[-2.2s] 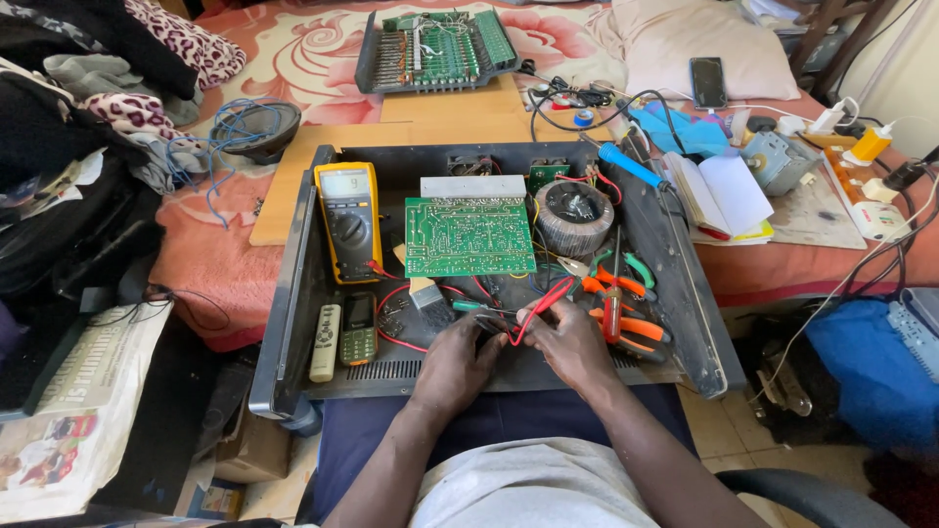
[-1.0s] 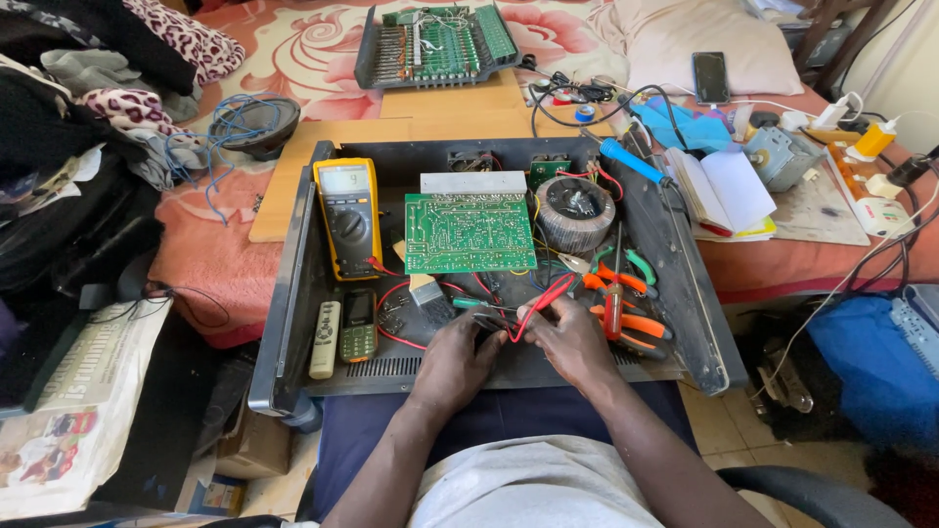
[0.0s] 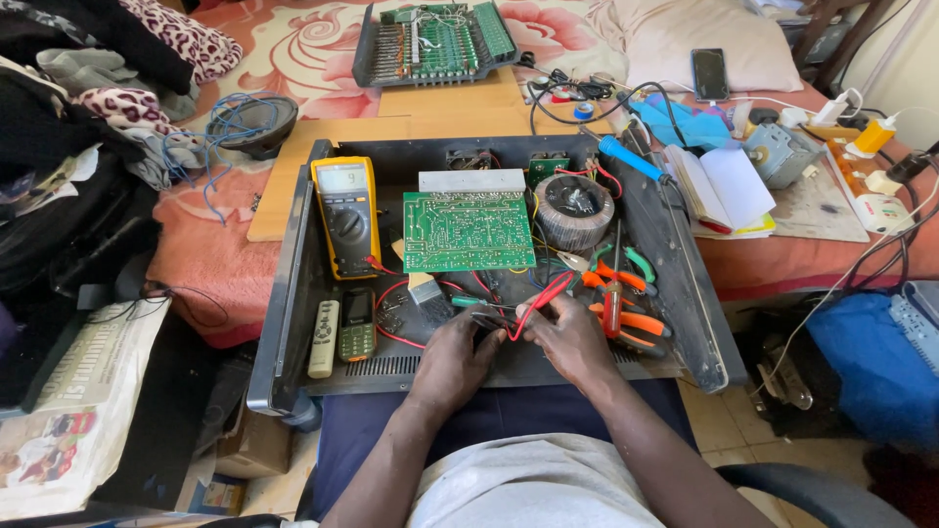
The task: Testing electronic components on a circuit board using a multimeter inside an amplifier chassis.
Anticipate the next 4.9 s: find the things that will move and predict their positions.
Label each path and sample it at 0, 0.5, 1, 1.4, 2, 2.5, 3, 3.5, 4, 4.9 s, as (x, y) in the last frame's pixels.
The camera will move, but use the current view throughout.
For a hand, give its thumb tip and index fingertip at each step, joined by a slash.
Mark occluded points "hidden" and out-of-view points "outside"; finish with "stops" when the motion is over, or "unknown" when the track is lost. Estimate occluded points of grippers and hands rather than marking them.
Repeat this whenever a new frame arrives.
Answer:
right hand: (521, 309)/(523, 310) (518, 310)/(522, 310) (518, 309)/(522, 310) (517, 310)/(522, 311) (519, 308)/(523, 308) (519, 309)/(524, 308) (519, 309)/(524, 310) (531, 292)/(528, 298) (528, 298)/(526, 307) (523, 301)/(525, 305)

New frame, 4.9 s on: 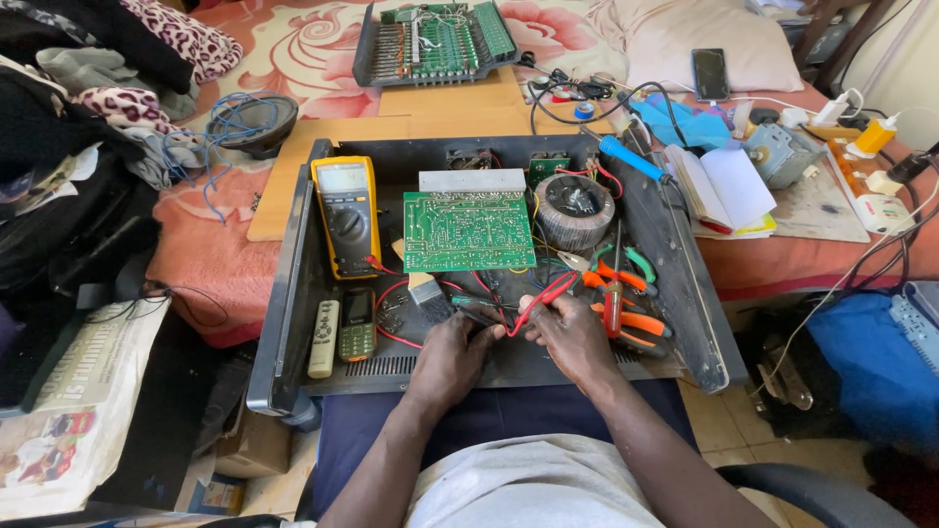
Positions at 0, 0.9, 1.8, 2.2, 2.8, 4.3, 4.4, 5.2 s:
red multimeter probe: (547, 296) (546, 297) (548, 296) (547, 295) (549, 294) (525, 284) (524, 283) (547, 267)
black multimeter probe: (480, 314) (483, 313) (484, 308) (484, 307) (485, 308) (457, 292) (461, 289) (406, 278)
left hand: (503, 323)/(504, 319) (505, 316)/(499, 321) (503, 317)/(498, 316) (504, 320)/(499, 319) (504, 317)/(497, 320) (458, 275)/(458, 255) (464, 268)/(461, 250) (412, 268)/(404, 249)
right hand: (524, 300)/(525, 304) (528, 292)/(528, 300) (531, 305)/(531, 299) (530, 305)/(530, 299) (531, 307)/(528, 301) (515, 297)/(504, 272) (514, 295)/(505, 272) (524, 269)/(531, 247)

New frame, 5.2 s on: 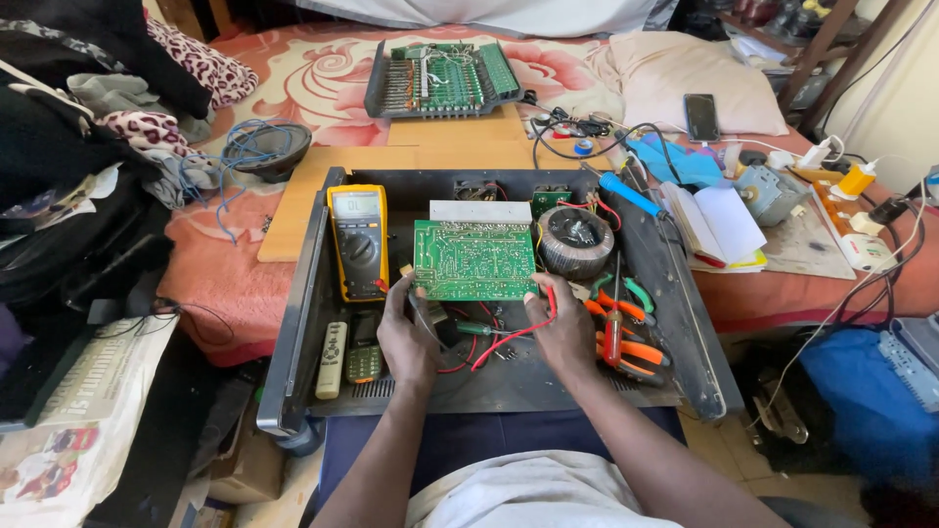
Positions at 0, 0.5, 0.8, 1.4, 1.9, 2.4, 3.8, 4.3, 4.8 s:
green circuit board with aluminium heatsink: (474, 255) (482, 265) stops
red multimeter probe: (550, 296) (558, 296) (559, 303) (518, 301) (511, 315) (502, 320) (500, 321) (552, 304) (563, 300)
black multimeter probe: (415, 304) (408, 311) (416, 317) (412, 317) (415, 321) (434, 334) (436, 338) (411, 331) (405, 331)
left hand: (421, 294)/(414, 276) (425, 302)/(412, 278) (434, 313)/(418, 284) (435, 317)/(408, 286) (422, 308)/(412, 296) (450, 326)/(446, 317) (454, 332)/(450, 325) (426, 317)/(423, 310) (416, 313)/(413, 307)
right hand: (528, 298)/(535, 277) (538, 302)/(542, 281) (542, 316)/(544, 295) (517, 307)/(514, 287) (504, 313)/(495, 309) (496, 321)/(487, 313) (491, 321)/(481, 314) (547, 307)/(547, 299) (557, 299)/(555, 286)

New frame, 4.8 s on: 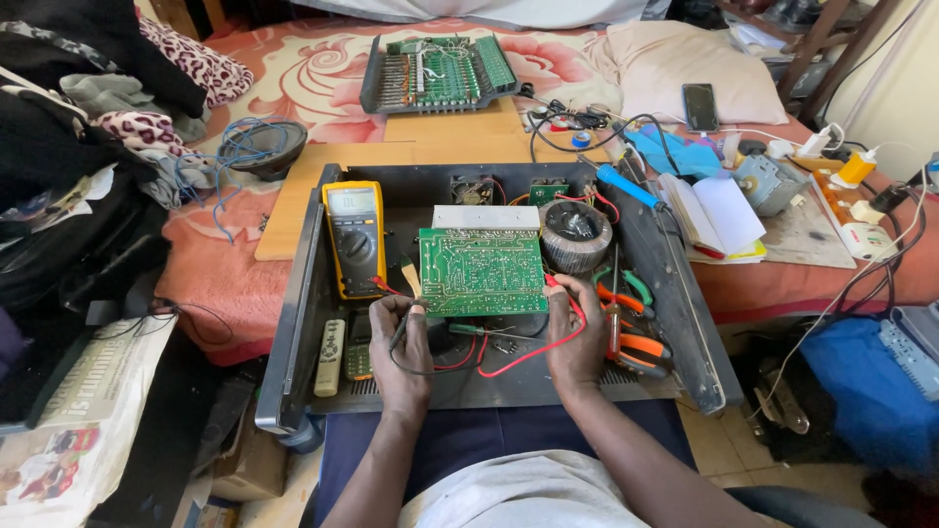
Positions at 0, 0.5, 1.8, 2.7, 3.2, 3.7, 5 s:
red multimeter probe: (560, 292) (560, 296) (559, 294) (555, 298) (560, 294) (558, 294) (533, 274)
black multimeter probe: (402, 326) (406, 326) (436, 326) stops
left hand: (413, 308)/(410, 302) (414, 309)/(412, 303) (448, 318)/(442, 308) stops
right hand: (554, 291)/(552, 278) (557, 286)/(552, 278) (549, 288)/(548, 282) (555, 287)/(548, 289) (555, 290)/(556, 286) (551, 285)/(552, 281) (521, 268)/(527, 263)

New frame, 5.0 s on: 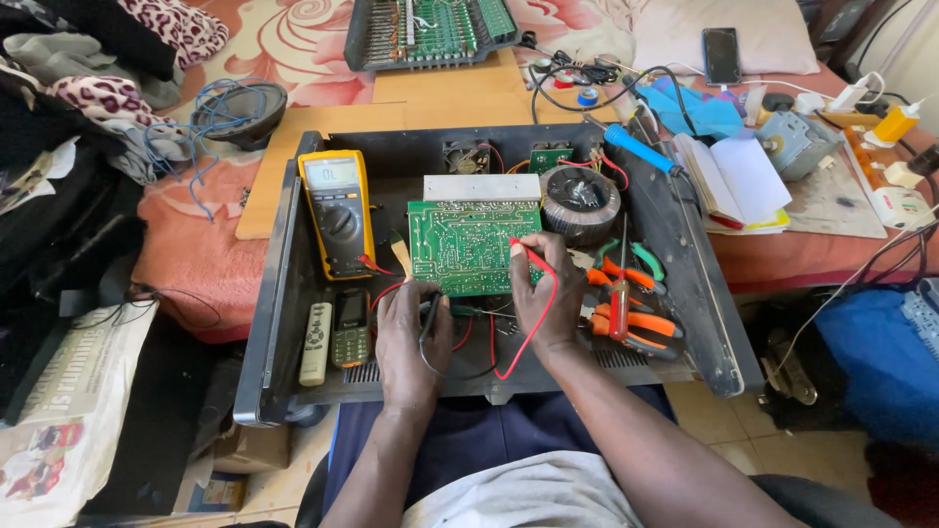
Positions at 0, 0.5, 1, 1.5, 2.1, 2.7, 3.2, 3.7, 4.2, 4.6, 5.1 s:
red multimeter probe: (531, 255) (523, 251) (518, 247) (508, 229) (491, 231) (496, 224) (501, 225) (497, 216) (496, 211) (495, 214) (511, 195)
black multimeter probe: (431, 312) (433, 311) (438, 294) (450, 264) (440, 249) (437, 243) stops
left hand: (443, 303)/(436, 294) (444, 301)/(438, 289) (450, 280)/(442, 270) (460, 249)/(455, 246) (452, 238)/(443, 223) (446, 234)/(441, 218) (449, 228)/(444, 214) (449, 226)/(444, 212) (448, 227)/(442, 214) stops
right hand: (518, 249)/(525, 243) (513, 243)/(517, 238) (506, 243)/(509, 228) (497, 221)/(498, 223) (481, 227)/(485, 215) (491, 224)/(493, 213) (496, 222)/(497, 217) (488, 214)/(495, 206) (489, 210)/(494, 200) (485, 212)/(491, 204) (499, 193)/(502, 191)

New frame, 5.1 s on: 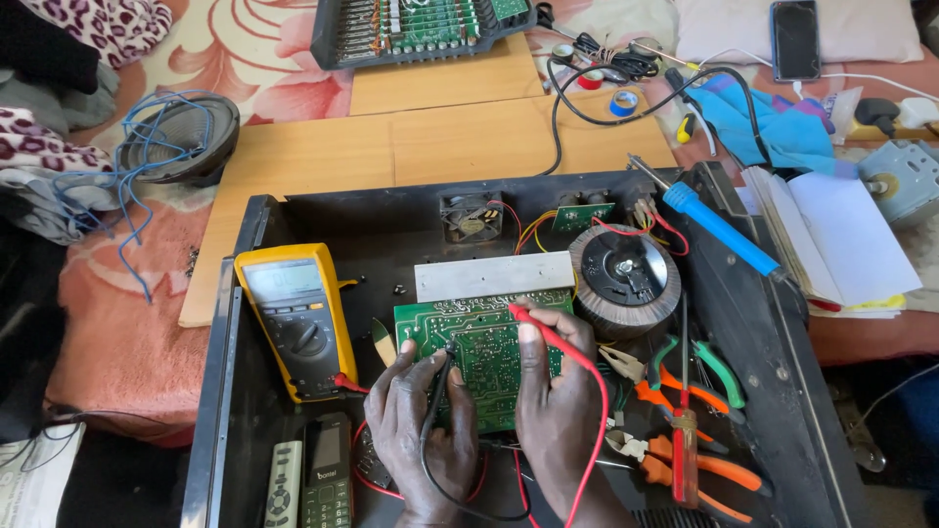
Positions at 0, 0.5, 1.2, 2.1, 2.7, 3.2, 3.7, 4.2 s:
red multimeter probe: (546, 331) (537, 316) (522, 322) (535, 323) (541, 325) (540, 324) (541, 323) (546, 329)
right hand: (529, 334)/(531, 317) (521, 314)/(524, 312) (502, 320)/(503, 310) (515, 317)/(521, 313) (522, 318)/(529, 316) (521, 318)/(529, 315) (519, 319)/(524, 313) (527, 321)/(533, 321)

